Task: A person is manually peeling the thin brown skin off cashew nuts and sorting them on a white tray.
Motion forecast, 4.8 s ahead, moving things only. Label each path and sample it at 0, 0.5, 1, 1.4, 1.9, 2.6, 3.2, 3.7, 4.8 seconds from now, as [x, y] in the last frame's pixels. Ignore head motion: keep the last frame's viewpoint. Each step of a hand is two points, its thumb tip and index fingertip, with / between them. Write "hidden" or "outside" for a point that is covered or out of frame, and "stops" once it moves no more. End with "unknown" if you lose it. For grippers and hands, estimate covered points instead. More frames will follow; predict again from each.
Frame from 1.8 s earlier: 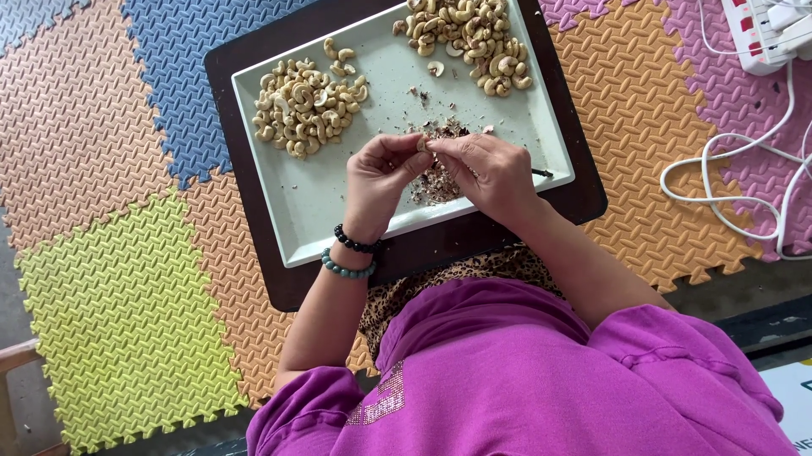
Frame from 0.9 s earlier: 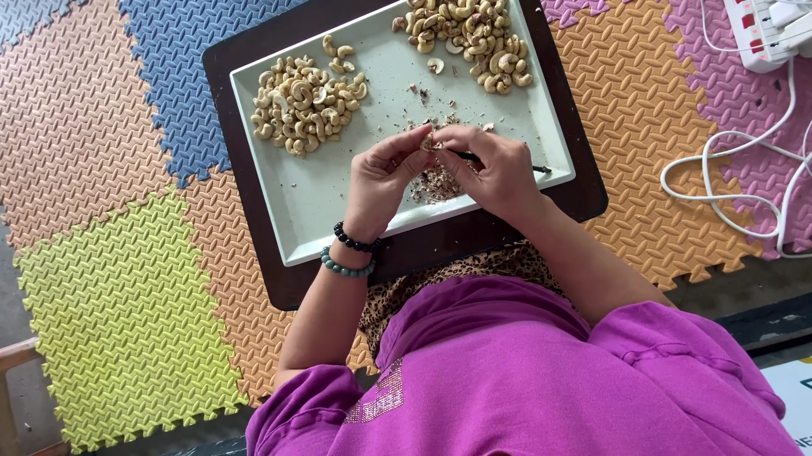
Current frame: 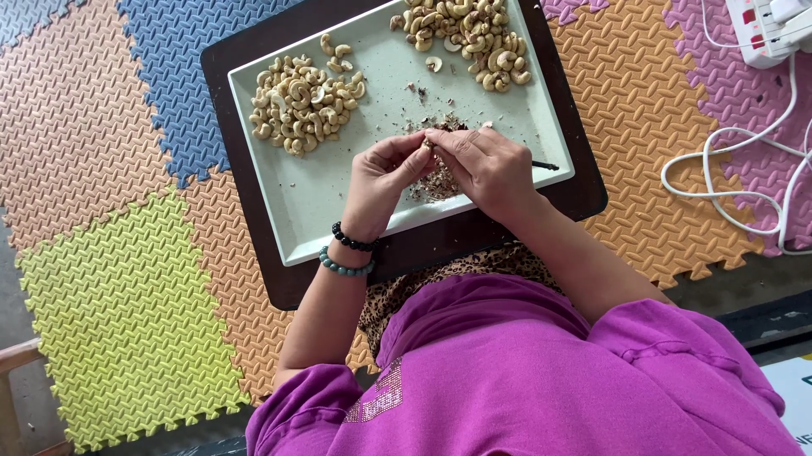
right hand: [439, 149]/[431, 133] [441, 147]/[431, 132] [443, 151]/[435, 146] [440, 152]/[435, 143] [439, 156]/[432, 142] [445, 152]/[436, 142] [442, 153]/[435, 146] [440, 159]/[434, 148] [447, 151]/[441, 146]

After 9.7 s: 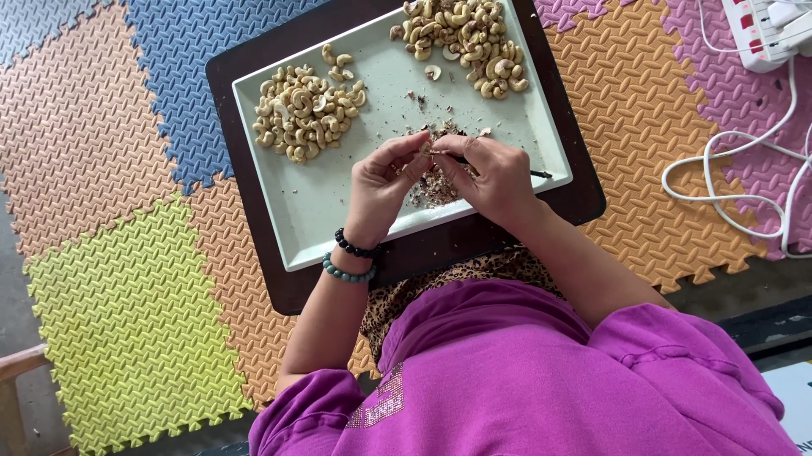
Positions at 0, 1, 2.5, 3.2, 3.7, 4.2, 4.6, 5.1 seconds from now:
left hand: [426, 161]/[423, 136] [426, 163]/[423, 139] [424, 159]/[421, 138] [428, 161]/[419, 134] [431, 164]/[422, 137] [432, 160]/[417, 137] [351, 104]/[349, 83] [420, 84]/[423, 73]
right hand: [441, 156]/[438, 145] [439, 157]/[436, 144] [441, 153]/[432, 142] [440, 152]/[432, 140] [439, 157]/[427, 146] [440, 153]/[431, 147] [442, 145]/[435, 136] [454, 131]/[453, 114]

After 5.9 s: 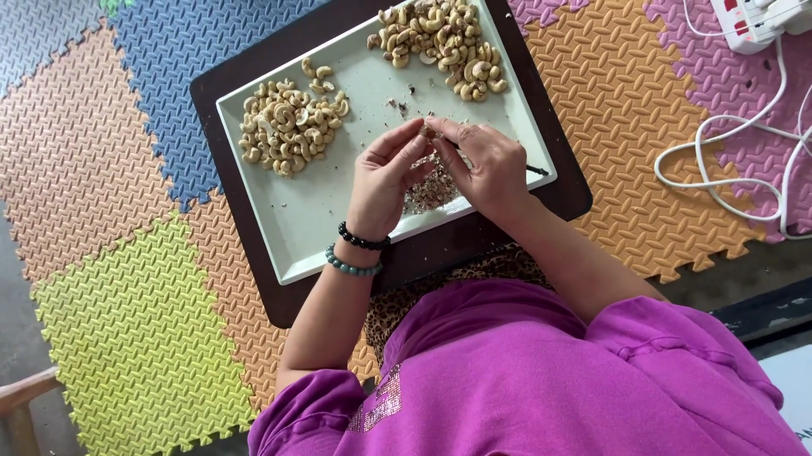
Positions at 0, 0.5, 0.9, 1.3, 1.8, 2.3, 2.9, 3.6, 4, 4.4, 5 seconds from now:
cashew nut: [428, 130] [426, 134] [426, 131] [423, 131] [423, 137] [419, 131] [421, 133] [425, 131] [423, 131] [409, 127] [419, 130]

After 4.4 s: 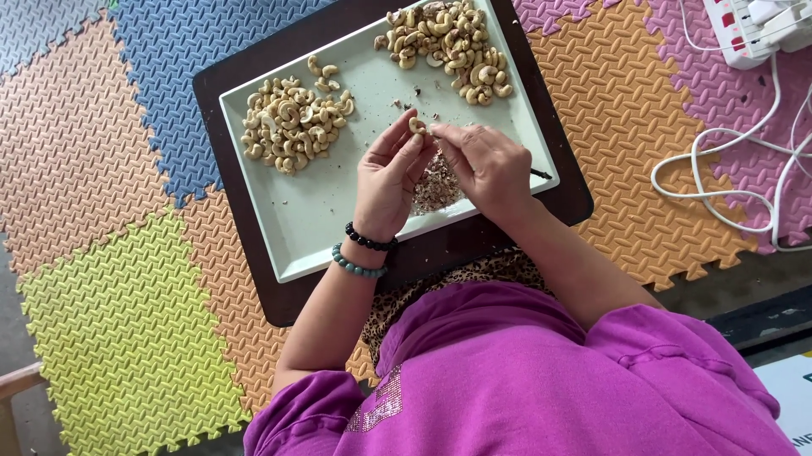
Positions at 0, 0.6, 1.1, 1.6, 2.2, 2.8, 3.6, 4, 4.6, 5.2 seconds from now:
cashew nut: hidden hidden hidden [410, 65] [425, 143] [422, 147] [424, 145] [430, 145] [428, 145] [413, 145]
left hand: [417, 137]/[412, 114] [421, 140]/[418, 121] [354, 88]/[354, 68] [408, 74]/[405, 65] [419, 148]/[423, 132] [416, 152]/[425, 139] [414, 151]/[426, 141] [421, 153]/[430, 143] [428, 155]/[424, 147] [401, 147]/[402, 134]
right hand: [442, 143]/[434, 130] [442, 142]/[438, 130] [428, 156]/[421, 143] [447, 139]/[441, 124] [438, 150]/[430, 135] [437, 151]/[431, 146] [437, 152]/[431, 149] [443, 143]/[437, 135] [440, 145]/[433, 136] [435, 155]/[429, 149]

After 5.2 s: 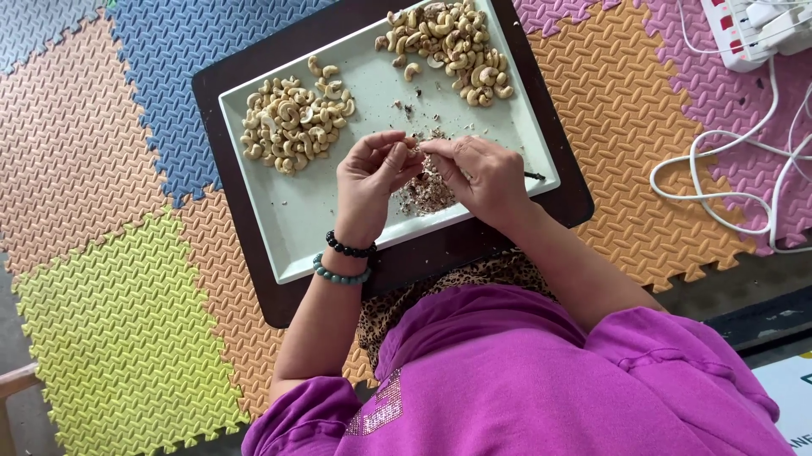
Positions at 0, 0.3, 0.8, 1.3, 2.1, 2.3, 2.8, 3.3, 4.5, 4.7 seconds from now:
left hand: [398, 148]/[400, 135] [414, 155]/[409, 127] [424, 162]/[418, 139] [429, 163]/[417, 135] [430, 161]/[413, 137] [427, 162]/[413, 147] [428, 162]/[413, 152] [427, 159]/[416, 151] [426, 163]/[416, 133] [425, 169]/[417, 138]
right hand: [433, 156]/[427, 150] [436, 153]/[424, 135] [436, 155]/[423, 139] [438, 149]/[429, 139] [441, 146]/[433, 135] [438, 151]/[430, 137] [441, 146]/[433, 136] [436, 149]/[426, 139] [433, 153]/[424, 142] [433, 156]/[427, 146]

